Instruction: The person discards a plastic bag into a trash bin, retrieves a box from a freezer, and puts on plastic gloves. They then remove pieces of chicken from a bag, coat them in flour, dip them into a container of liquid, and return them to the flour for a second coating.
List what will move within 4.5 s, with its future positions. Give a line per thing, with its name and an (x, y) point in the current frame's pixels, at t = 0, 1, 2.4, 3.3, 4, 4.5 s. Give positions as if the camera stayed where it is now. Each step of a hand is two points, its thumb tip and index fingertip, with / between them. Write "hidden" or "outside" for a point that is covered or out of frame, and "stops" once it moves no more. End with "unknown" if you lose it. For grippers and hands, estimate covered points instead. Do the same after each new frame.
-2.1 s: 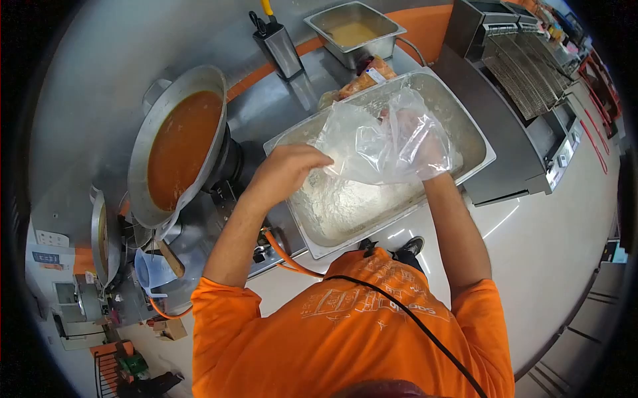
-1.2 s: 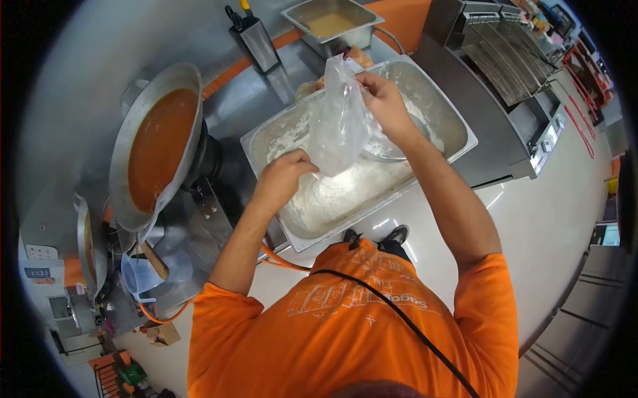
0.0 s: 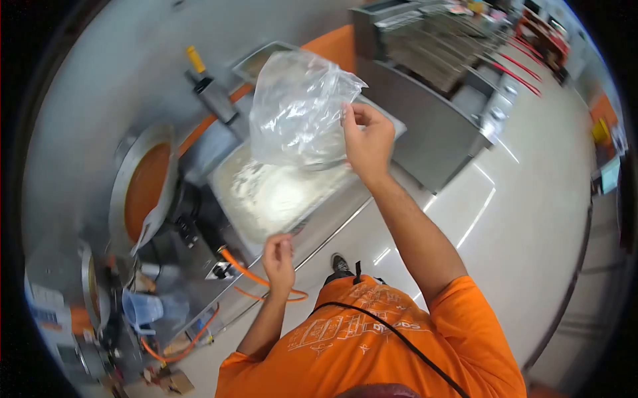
clear plastic bag: (299, 109) (561, 262) (566, 135) (506, 57) (467, 30) (461, 27)
left hand: (286, 242)/(289, 239) (436, 249)/(430, 251) (540, 116)/(538, 116) (526, 121)/(525, 124) (495, 89)/(494, 90) (478, 73)/(477, 74)
right hand: (344, 110)/(345, 113) (558, 281)/(555, 280) (574, 145)/(570, 146) (516, 60)/(513, 62) (475, 31)/(474, 33) (469, 28)/(468, 30)

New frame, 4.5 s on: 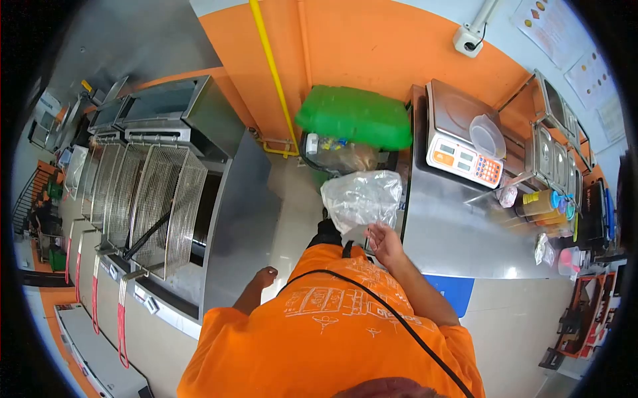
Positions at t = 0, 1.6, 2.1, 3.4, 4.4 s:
left hand: (275, 272)/(277, 273) outside outside (85, 325)/(86, 324) (66, 209)/(70, 207)
right hand: (380, 222)/(374, 222) (317, 315)/(313, 310) outside/(174, 394) (139, 302)/(141, 295) (72, 189)/(76, 187)

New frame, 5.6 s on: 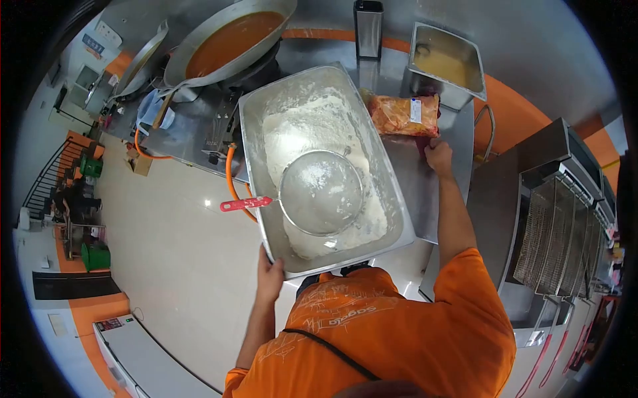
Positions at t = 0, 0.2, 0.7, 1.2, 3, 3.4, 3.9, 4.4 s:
large steel tray of flour: (321, 169) (315, 169) (312, 158) (309, 151) (298, 153) (298, 153) (298, 153) hidden
maroon cloth: (423, 145) (433, 151) (419, 183) (419, 183) (419, 183) (419, 183) hidden hidden
bag of raw chicken pieces: (404, 115) (406, 117) (407, 139) (399, 137) (426, 159) (394, 186) hidden hidden
left hand: (280, 260)/(270, 239) (263, 251)/(257, 234) (248, 219)/(242, 202) (242, 204)/(237, 190) (280, 296)/(279, 291) (271, 295)/(272, 294) (218, 329)/(225, 326) (152, 339)/(150, 334)
right hand: (428, 146)/(433, 146) (439, 164)/(443, 165) (438, 182)/(443, 182) (395, 95)/(400, 94) (453, 139)/(453, 131) (442, 180)/(442, 171) (218, 286)/(221, 281) (203, 284)/(200, 276)

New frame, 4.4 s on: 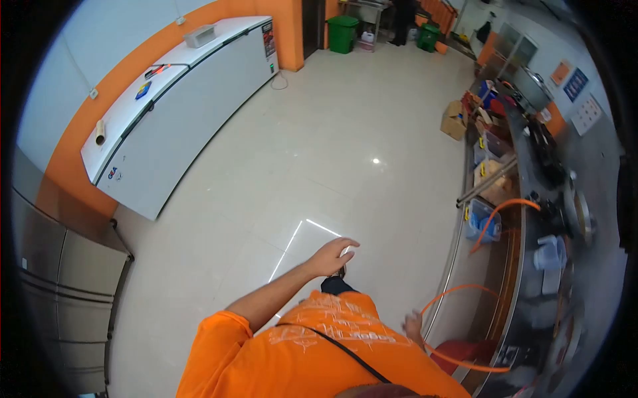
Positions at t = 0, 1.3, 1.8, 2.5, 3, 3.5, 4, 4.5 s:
clear disposable plastic glove: hidden hidden hidden hidden hidden (156, 74) (160, 61) (163, 66)
left hand: (350, 252)/(356, 244) (161, 91)/(162, 93) (146, 83)/(138, 88) (148, 76)/(146, 68) (148, 80)/(150, 70) (147, 84)/(150, 73) (146, 82)/(147, 73) (163, 67)/(165, 67)
right hand: (404, 317)/(411, 311) (258, 126)/(267, 127) (210, 63)/(208, 59) (159, 66)/(159, 65) (156, 77)/(157, 77) (156, 73)/(158, 74) (163, 58)/(164, 58) (167, 58)/(169, 59)

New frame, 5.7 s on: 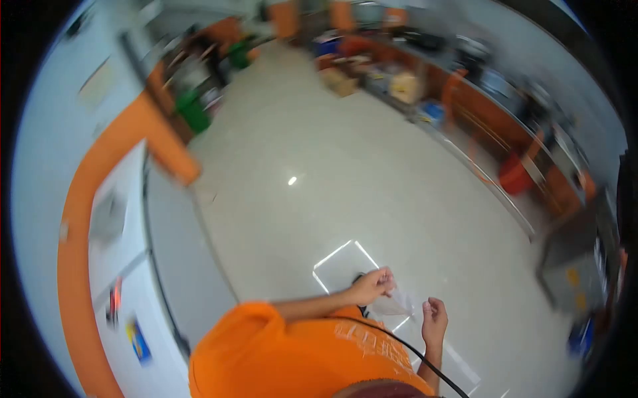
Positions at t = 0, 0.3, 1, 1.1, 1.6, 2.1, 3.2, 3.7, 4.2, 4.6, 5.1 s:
clear disposable plastic glove: (393, 301) (467, 261) (549, 230) (562, 227) (576, 199) (582, 180) (585, 195) (584, 186) stops
left hand: (394, 284)/(395, 284) (463, 257)/(463, 261) (550, 225)/(552, 226) (562, 222)/(563, 222) (575, 187)/(574, 187) (582, 169)/(581, 169) (583, 185)/(584, 185) (589, 190)/(587, 189) (589, 189)/(588, 189) (590, 194)/(590, 193) (590, 195)/(589, 194)
right hand: (428, 304)/(429, 306) (467, 259)/(470, 253) (553, 235)/(554, 236) (566, 230)/(566, 232) (580, 202)/(580, 204) (587, 188)/(588, 190) (583, 193)/(582, 191) (585, 193)/(588, 195) (588, 194)/(587, 192) stops

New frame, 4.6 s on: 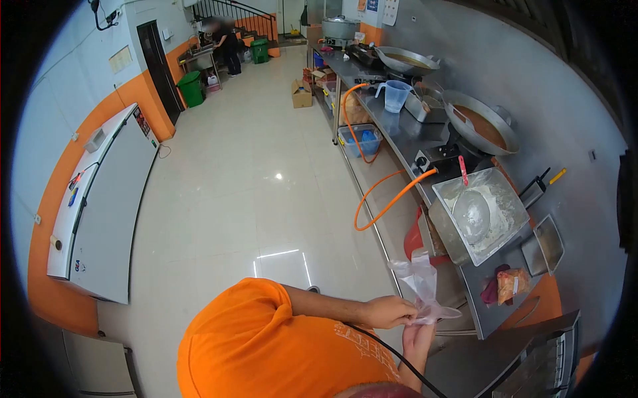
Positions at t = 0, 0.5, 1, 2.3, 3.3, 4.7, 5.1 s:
clear disposable plastic glove: (423, 291) (447, 299) (452, 306) (431, 345) (307, 358) (290, 372) (317, 361)
left hand: (409, 324)/(408, 319) (415, 326)/(416, 321) (423, 331)/(426, 326) (408, 364)/(410, 361) (281, 323)/(288, 324) (258, 396)/(259, 393) (288, 381)/(296, 375)
right hand: (434, 308)/(428, 297) (438, 316)/(439, 308) (447, 322)/(452, 311) (428, 334)/(433, 323) (328, 387)/(325, 354) (308, 366)/(326, 351) (318, 338)/(350, 343)

